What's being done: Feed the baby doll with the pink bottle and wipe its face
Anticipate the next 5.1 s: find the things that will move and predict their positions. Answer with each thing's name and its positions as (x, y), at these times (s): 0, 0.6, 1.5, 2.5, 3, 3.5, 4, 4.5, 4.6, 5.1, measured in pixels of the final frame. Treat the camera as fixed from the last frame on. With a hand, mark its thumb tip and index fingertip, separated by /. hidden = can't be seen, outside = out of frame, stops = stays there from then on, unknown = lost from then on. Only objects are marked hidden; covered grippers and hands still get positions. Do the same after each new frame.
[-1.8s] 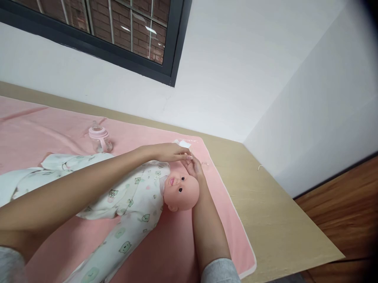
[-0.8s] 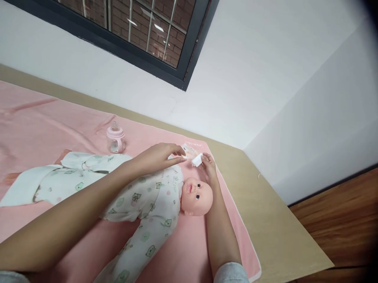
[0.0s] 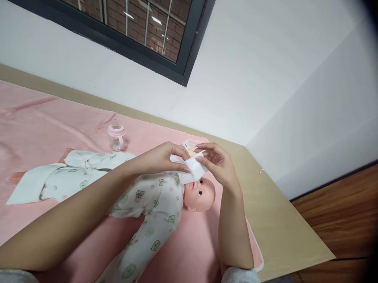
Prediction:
white wipe: (191, 168) (193, 165) (187, 185) (187, 181) (189, 177) (190, 175) (191, 181) (190, 178) (190, 178) (188, 187)
left hand: (192, 171)/(192, 170) (198, 165)/(198, 163) (187, 184)/(189, 186) (183, 179)/(183, 184) (183, 175)/(191, 181) (184, 171)/(192, 177) (185, 177)/(195, 184) (182, 173)/(193, 179) (179, 175)/(191, 182) (178, 184)/(175, 187)
right hand: (198, 158)/(197, 148) (193, 156)/(197, 140) (196, 163)/(196, 162) stops

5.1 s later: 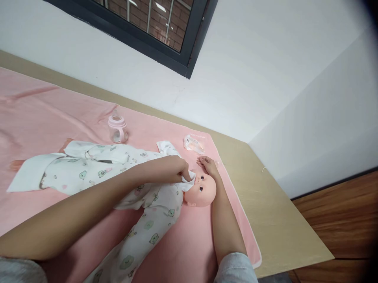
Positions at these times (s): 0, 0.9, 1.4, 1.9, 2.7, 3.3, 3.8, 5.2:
white wipe: (188, 182) (189, 172) (191, 170) (192, 167) (194, 173) (192, 166) (173, 141) (200, 143)
left hand: (178, 179)/(175, 181) (184, 172)/(189, 175) (182, 169)/(192, 174) (180, 165)/(193, 172) (186, 170)/(195, 178) (182, 163)/(191, 170) (165, 138)/(170, 143) (103, 99)/(81, 78)
right hand: (199, 158)/(199, 158) (200, 159)/(199, 158) (199, 159)/(199, 158) (200, 159)/(199, 158) (200, 158)/(200, 159) (200, 158)/(200, 158) (205, 147)/(202, 145) (205, 144)/(203, 137)

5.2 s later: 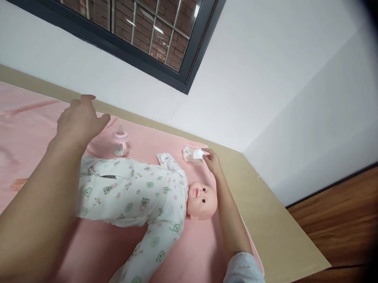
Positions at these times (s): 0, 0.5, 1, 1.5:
left hand: (111, 117)/(91, 97) (120, 116)/(101, 106) (118, 144)/(121, 135) (128, 138)/(126, 128)
right hand: (204, 155)/(202, 149) (207, 158)/(204, 155) (209, 174)/(216, 167) (211, 173)/(219, 169)

